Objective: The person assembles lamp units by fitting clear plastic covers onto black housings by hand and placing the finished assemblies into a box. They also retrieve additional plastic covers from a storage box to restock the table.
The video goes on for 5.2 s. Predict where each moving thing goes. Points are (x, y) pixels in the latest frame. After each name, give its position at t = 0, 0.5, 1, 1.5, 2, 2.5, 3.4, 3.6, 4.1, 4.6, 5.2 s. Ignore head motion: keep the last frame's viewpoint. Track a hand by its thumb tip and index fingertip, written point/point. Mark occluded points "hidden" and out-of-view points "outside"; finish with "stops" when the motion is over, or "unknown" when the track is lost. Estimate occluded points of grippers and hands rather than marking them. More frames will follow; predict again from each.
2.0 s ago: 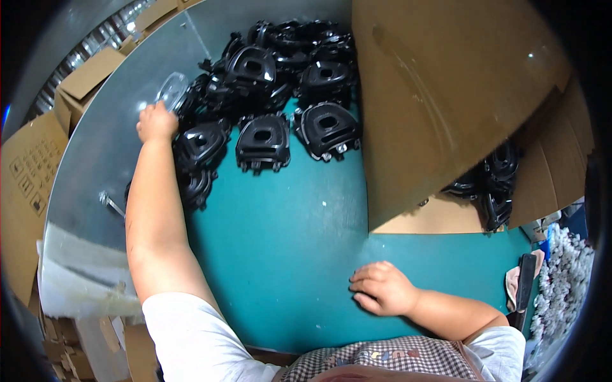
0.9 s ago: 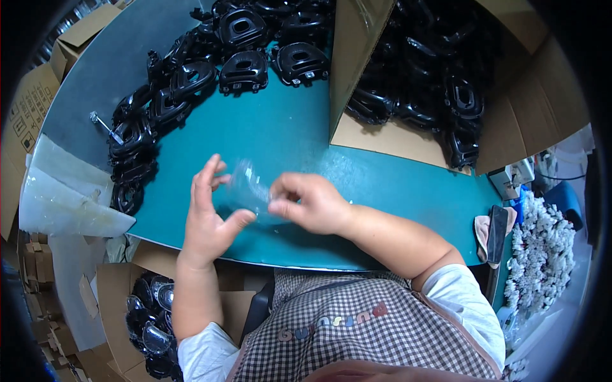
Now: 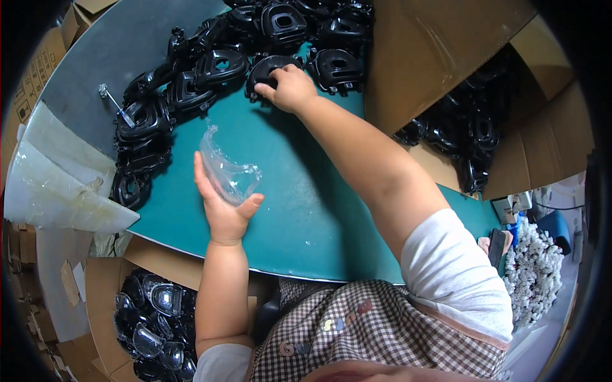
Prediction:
clear plastic lamp cover: (229, 172) (223, 168) (306, 194) (293, 206) (321, 199) (335, 216) (401, 278) (403, 287) (406, 298) (398, 286) (387, 281)
black lamp housing: (272, 74) (321, 165) (310, 155) (347, 181) (355, 198) (356, 207) (404, 274) (407, 282) (410, 291) (401, 282) (389, 275)
black lamp housing: (263, 83) (304, 170) (311, 141) (357, 159) (310, 139) stops
left hand: (267, 198)/(199, 154) (257, 191)/(193, 151) (317, 220)/(290, 175) (321, 225)/(270, 193) (328, 223)/(310, 184) (336, 243)/(333, 203) (386, 302)/(413, 275) (386, 310)/(412, 284) (388, 316)/(416, 300) (392, 333)/(381, 274) (353, 300)/(350, 243)
right hand: (260, 89)/(277, 76) (352, 168)/(361, 163) (315, 173)/(335, 131) (376, 177)/(385, 151) (365, 174)/(382, 133) (369, 210)/(369, 191) (423, 276)/(393, 257) (428, 275)/(393, 263) (421, 319)/(399, 287) (399, 315)/(390, 281) (416, 302)/(397, 244)

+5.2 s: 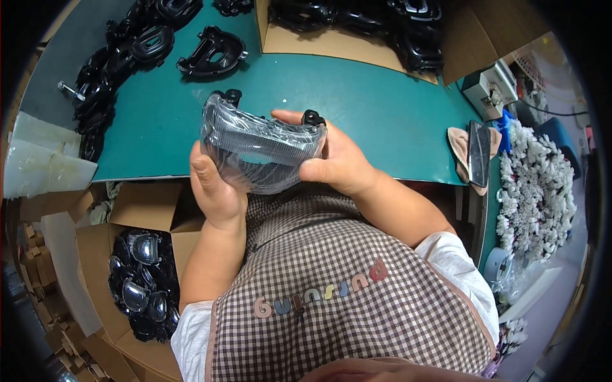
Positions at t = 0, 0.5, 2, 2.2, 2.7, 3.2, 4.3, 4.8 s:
clear plastic lamp cover: (260, 148) (274, 149) (281, 107) (280, 135) (249, 148) (213, 155) (135, 303) (128, 298)
black lamp housing: (263, 141) (275, 142) (286, 102) (284, 124) (254, 137) (212, 154) (136, 304) (128, 299)
left hand: (188, 158)/(219, 116) (261, 176)/(232, 117) (217, 116)/(218, 96) (249, 108)/(248, 99) (165, 128)/(207, 118) (146, 168)/(173, 126) (135, 284)/(134, 291) (109, 185)/(102, 179)
right hand: (302, 172)/(284, 112) (291, 186)/(278, 147) (310, 118)/(298, 106) (287, 151)/(292, 121) (297, 156)/(275, 128) (291, 146)/(274, 118) (287, 83)/(279, 79) (256, 108)/(253, 104)

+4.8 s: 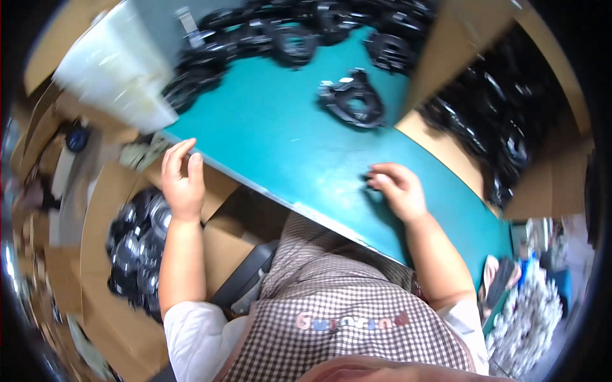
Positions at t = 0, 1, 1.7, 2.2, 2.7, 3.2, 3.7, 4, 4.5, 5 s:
black lamp housing: (353, 100) (392, 157) (398, 161) (394, 161) (375, 151) (354, 83) (346, 87) stops
pile of black lamp housings: (220, 53) (220, 53) (230, 45) (274, 38) (279, 43) stops
left hand: (200, 152)/(194, 140) (360, 126)/(364, 125) (212, 45)/(182, 49) (270, 36)/(254, 24) (225, 114)/(224, 99) (247, 252)/(238, 242) (280, 255)/(267, 254) (276, 263)/(264, 264) (275, 317)/(273, 323) (276, 348)/(272, 343)
right hand: (377, 177)/(372, 170) (405, 178)/(395, 151) (403, 177)/(395, 159) (404, 177)/(393, 160) (386, 148)/(378, 140) (351, 103)/(378, 85) (287, 206)/(269, 171) (288, 209)/(265, 186) (300, 210)/(267, 181) (301, 210)/(263, 179)

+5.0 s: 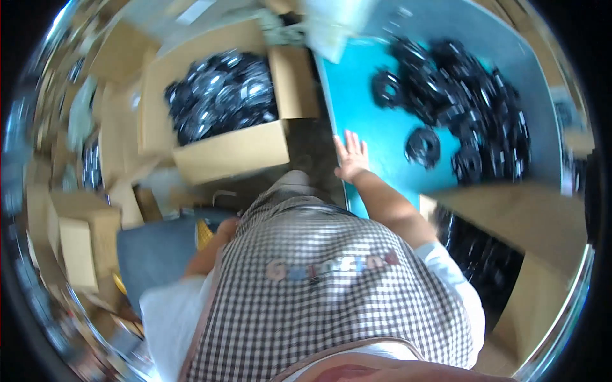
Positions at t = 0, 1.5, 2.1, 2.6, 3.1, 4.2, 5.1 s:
stack of clear plastic covers: hidden hidden hidden (155, 104) (155, 104) (169, 104) (126, 110)
cardboard box flap: hidden hidden (144, 103) (170, 106) (166, 108) (152, 87) (151, 97)
left hand: (242, 225)/(241, 221) (199, 159)/(199, 156) (141, 149)/(139, 150) (164, 136)/(167, 137) (171, 137)/(176, 139) (160, 104)/(169, 108) (120, 125)/(124, 119)
right hand: (338, 170)/(337, 137) (338, 164)/(357, 142) (345, 149)/(362, 126) (157, 108)/(146, 97) (150, 134)/(156, 129) (156, 133)/(158, 130) (165, 135)/(164, 129)

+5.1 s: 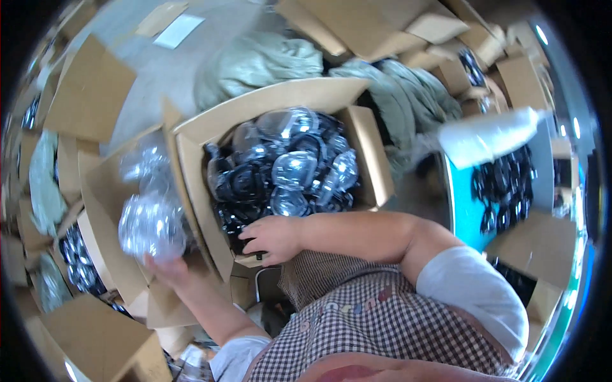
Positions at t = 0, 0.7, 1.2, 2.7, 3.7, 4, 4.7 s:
stack of clear plastic covers: (153, 227) (480, 210) (507, 211) stops
stack of clear plastic covers: (194, 252) (194, 252) (194, 252) (194, 252) (196, 247) (201, 244) (179, 249)
cardboard box flap: (184, 186) hidden hidden (213, 205) (213, 208) (211, 207) (211, 203)
left hand: (146, 253)/(139, 231) (493, 228)/(490, 190) (463, 231)/(467, 213) (221, 256)/(220, 251) (200, 234)/(196, 250) (207, 229)/(207, 250) (183, 243)/(186, 257)
right hand: (265, 264)/(246, 250) (489, 246)/(473, 219) (495, 225)/(485, 212) (245, 260)/(234, 259) (257, 265)/(239, 265) (254, 265)/(244, 264) (258, 264)/(246, 263)

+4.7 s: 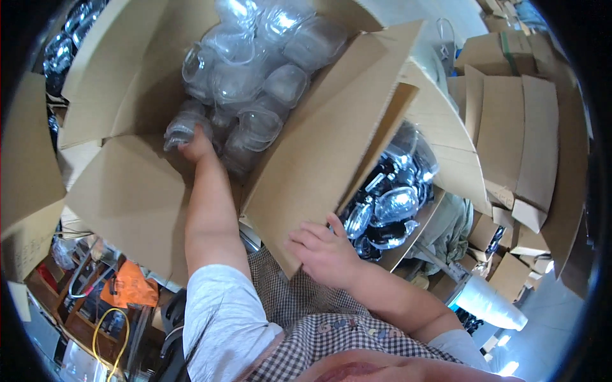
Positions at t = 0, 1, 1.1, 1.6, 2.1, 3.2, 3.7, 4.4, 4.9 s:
stack of clear plastic covers: (186, 127) (448, 372) (436, 365) (439, 370) (439, 370) hidden hidden hidden hidden
stack of clear plastic covers: (236, 84) (236, 84) (236, 84) (236, 84) (236, 84) (236, 84) (236, 84) (231, 86) (243, 66)
cardboard box flap: (330, 148) hidden hidden hidden (347, 150) (323, 156) (320, 149) (321, 139) (334, 138)
left hand: (197, 126)/(181, 140) (428, 372)/(448, 347) (416, 375)/(436, 359) (419, 344)/(429, 331) (255, 242)/(211, 212) (226, 127)/(220, 131) (222, 91)/(200, 102) (215, 80)/(216, 91) (239, 62)/(213, 79)
right hand: (305, 259)/(291, 246) (439, 368)/(446, 346) (423, 367)/(430, 354) (446, 340)/(445, 324) (439, 323)/(432, 297) (308, 239)/(296, 221) (312, 247)/(292, 228) (308, 246)/(291, 233) (313, 243)/(294, 230)

